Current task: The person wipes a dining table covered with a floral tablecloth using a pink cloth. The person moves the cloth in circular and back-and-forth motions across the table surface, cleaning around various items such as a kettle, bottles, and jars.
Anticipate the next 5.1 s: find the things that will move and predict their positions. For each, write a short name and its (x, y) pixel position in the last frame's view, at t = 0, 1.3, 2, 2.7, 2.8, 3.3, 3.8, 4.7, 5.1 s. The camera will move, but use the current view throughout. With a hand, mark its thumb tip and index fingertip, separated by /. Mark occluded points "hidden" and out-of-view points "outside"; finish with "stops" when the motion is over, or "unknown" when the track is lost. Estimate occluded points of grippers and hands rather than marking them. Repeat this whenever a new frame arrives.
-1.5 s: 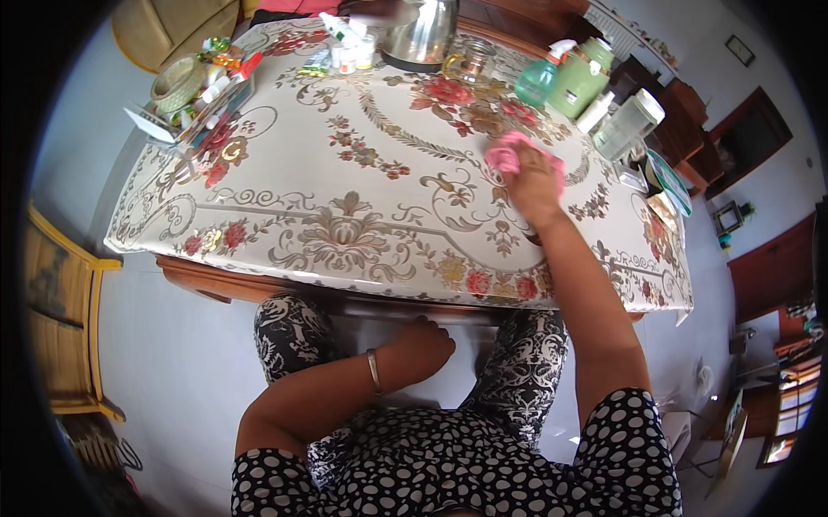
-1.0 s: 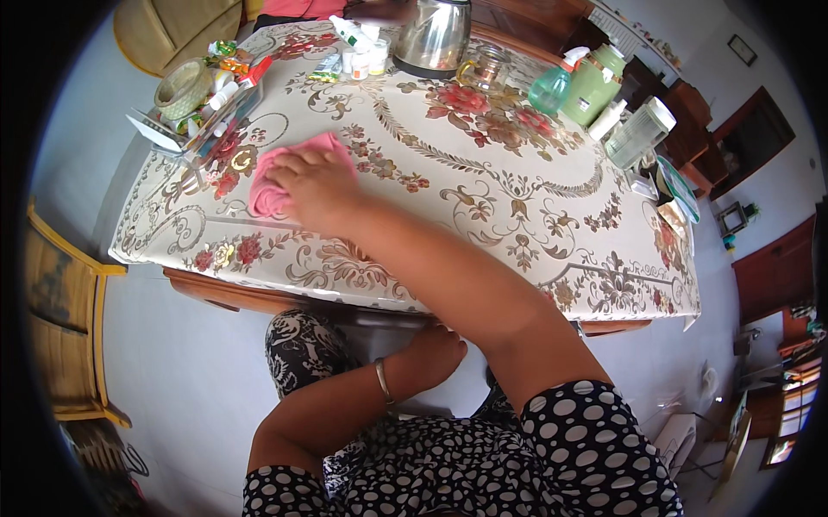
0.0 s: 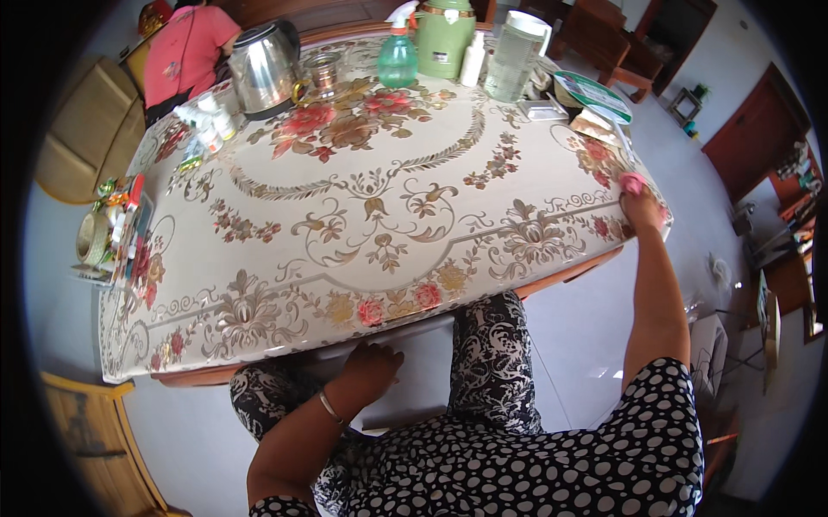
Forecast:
pink cloth: (635, 189) (229, 306) (479, 133) (628, 197) (613, 196) (402, 195) (252, 220) (639, 184) (599, 173)
left hand: (391, 382)/(393, 364) (408, 349)/(412, 326) (393, 377)/(391, 361) (398, 379)/(397, 366) (400, 382)/(399, 368) (406, 381)/(403, 370) (397, 371)/(394, 360) (398, 383)/(397, 368) (405, 389)/(404, 381)
right hand: (626, 187)/(642, 185) (236, 345)/(205, 319) (469, 145)/(474, 122) (621, 203)/(634, 190) (609, 207)/(621, 189) (396, 225)/(384, 188) (253, 253)/(233, 226) (631, 186)/(644, 183) (591, 182)/(607, 166)

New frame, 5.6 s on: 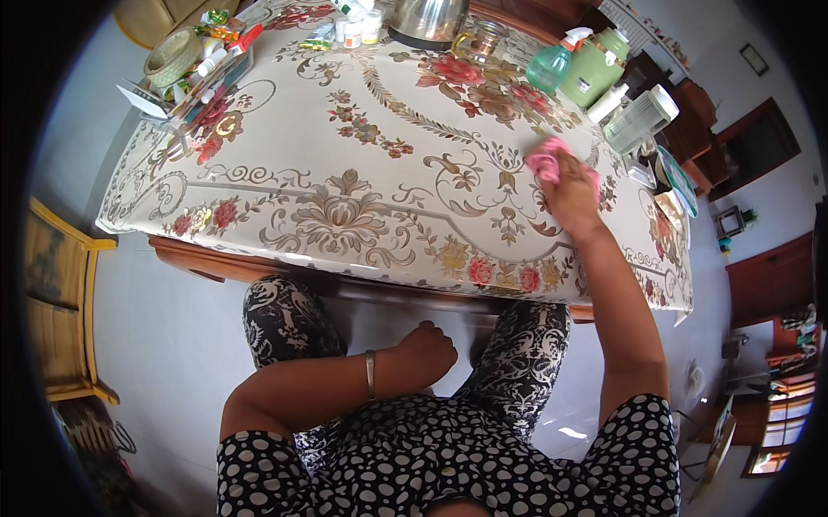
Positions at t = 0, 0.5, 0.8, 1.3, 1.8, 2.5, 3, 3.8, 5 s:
pink cloth: (556, 164) (341, 128) (411, 117) (644, 227) (649, 265) (315, 196) (391, 103) (674, 276) (300, 150)
left hand: (434, 364)/(435, 358) (428, 340)/(428, 337) (421, 345)/(421, 335) (415, 350)/(417, 335) (427, 346)/(426, 343) (456, 335)/(461, 323) (424, 343)/(427, 329) (420, 349)/(423, 335) (431, 331)/(431, 324)
right hand: (544, 173)/(556, 153) (316, 157)/(316, 123) (393, 139)/(397, 104) (637, 230)/(645, 223) (642, 275)/(657, 260) (301, 238)/(285, 189) (371, 122)/(377, 92) (664, 277)/(676, 278) (291, 181)/(280, 145)

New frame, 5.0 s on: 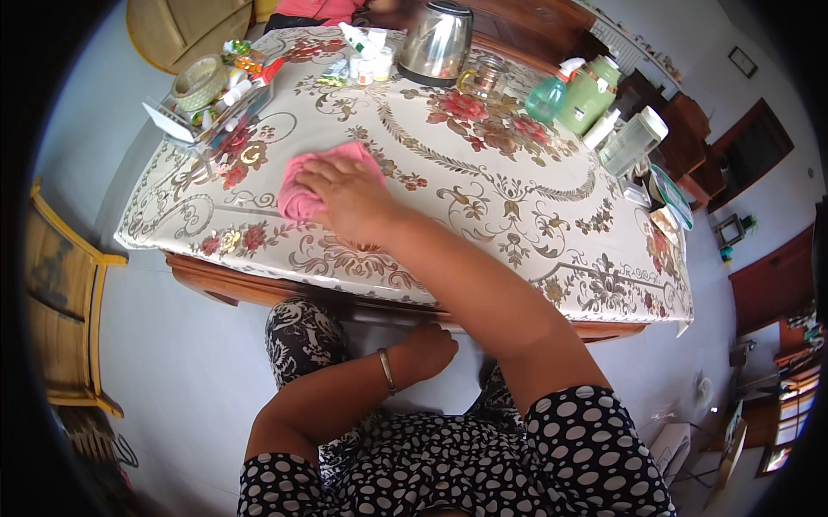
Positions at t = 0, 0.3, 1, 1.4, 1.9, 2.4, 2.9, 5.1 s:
pink cloth: (325, 180) (470, 139) (671, 284) (637, 263) (428, 193) (393, 153) (608, 212) (634, 225)
left hand: (443, 353)/(444, 346) (436, 364)/(438, 353) (432, 370)/(435, 356) (439, 376)/(443, 365) (445, 365)/(444, 363) (435, 363)/(438, 350) (429, 367)/(431, 351) (427, 362)/(428, 349)
right hand: (316, 209)/(306, 174) (451, 150)/(459, 127) (664, 286)/(675, 285) (628, 271)/(640, 255) (408, 225)/(406, 186) (376, 176)/(376, 145) (599, 215)/(612, 203) (627, 229)/(639, 221)

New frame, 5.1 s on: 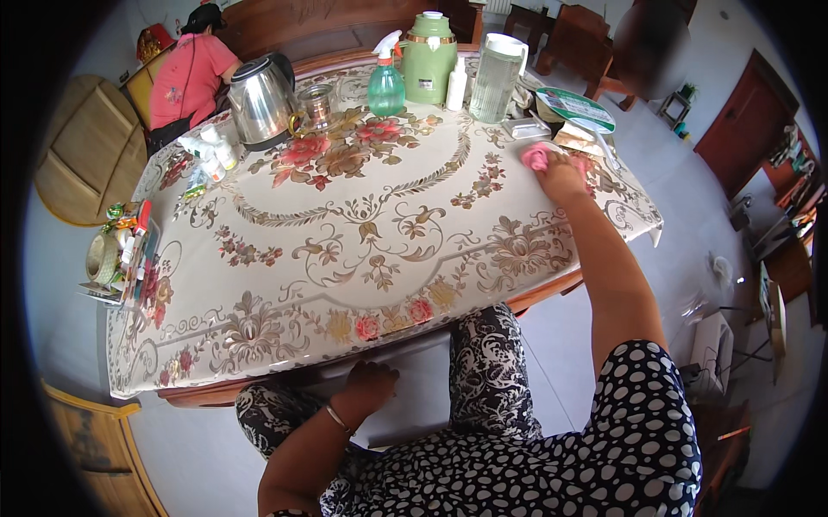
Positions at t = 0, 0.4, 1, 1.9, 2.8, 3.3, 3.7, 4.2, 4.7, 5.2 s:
pink cloth: (545, 159) (615, 197) (530, 147) (534, 157) (518, 152) (458, 156) (607, 187) (616, 207) (479, 259) (253, 329)
left hand: (392, 393)/(388, 381) (394, 400)/(391, 383) (401, 407)/(401, 388) (388, 395)/(390, 375) (399, 403)/(398, 387) (396, 390)/(393, 378) (390, 394)/(393, 375) (397, 397)/(396, 381) (405, 396)/(403, 383) (406, 384)/(403, 371)
right hand: (538, 168)/(549, 153) (601, 198)/(616, 192) (518, 152)/(531, 142) (522, 163)/(536, 153) (506, 159)/(519, 143) (452, 171)/(451, 148) (602, 192)/(608, 189) (609, 213)/(620, 198) (479, 284)/(466, 248) (258, 362)/(230, 332)

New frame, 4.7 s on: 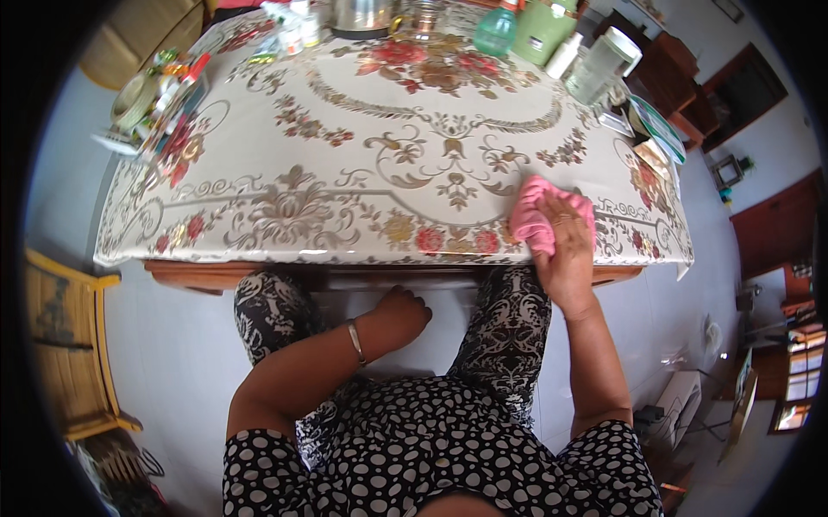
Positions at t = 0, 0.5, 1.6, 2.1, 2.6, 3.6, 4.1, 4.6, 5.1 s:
pink cloth: (549, 216) (289, 210) (633, 238) (475, 186) (483, 184) (541, 101) (548, 100) (513, 75) (413, 57)
left hand: (413, 331)/(415, 317) (417, 318)/(419, 304) (392, 320)/(398, 300) (417, 313)/(437, 281) (471, 238)/(502, 188) (552, 134)/(538, 99) (563, 129)/(569, 107) (528, 99)/(530, 80) (432, 78)/(436, 58)
right hand: (538, 239)/(542, 200) (281, 249)/(261, 206) (635, 253)/(636, 228) (493, 216)/(488, 155) (450, 335)/(454, 330) (450, 336)/(450, 334) (446, 340)/(447, 336) (441, 332)/(440, 329) (443, 328)/(441, 323)

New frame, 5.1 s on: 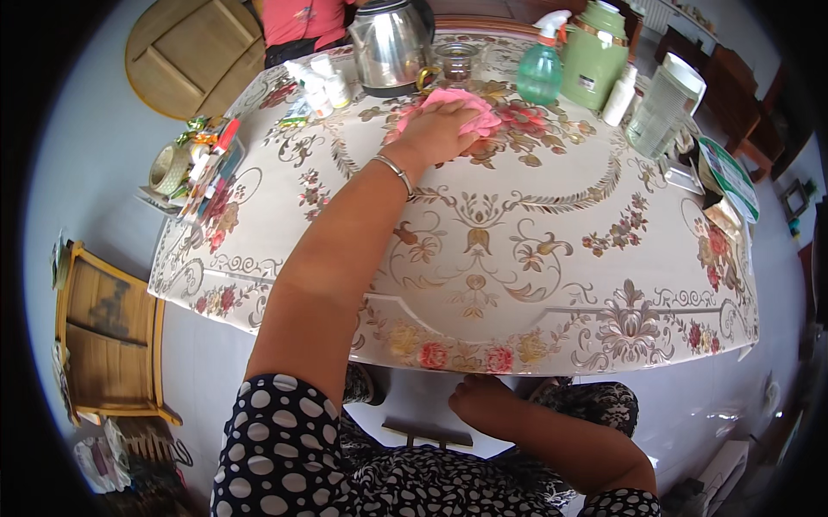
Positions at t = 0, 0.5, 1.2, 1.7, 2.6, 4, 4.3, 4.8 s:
pink cloth: (450, 114) (335, 131) (226, 220) (317, 223) (518, 194) (546, 299) (642, 306) (417, 307)
left hand: (472, 138)/(476, 113) (351, 149)/(349, 125) (244, 233)/(231, 209) (339, 242)/(333, 208) (525, 223)/(540, 190) (554, 336)/(580, 308) (651, 335)/(666, 317) (432, 341)/(447, 311)
right hand: (468, 411)/(467, 406) (472, 413)/(471, 401) (476, 394)/(474, 389) (464, 416)/(464, 413) (463, 405)/(460, 392) (458, 406)/(446, 386) (447, 392)/(434, 363) (485, 399)/(470, 376)

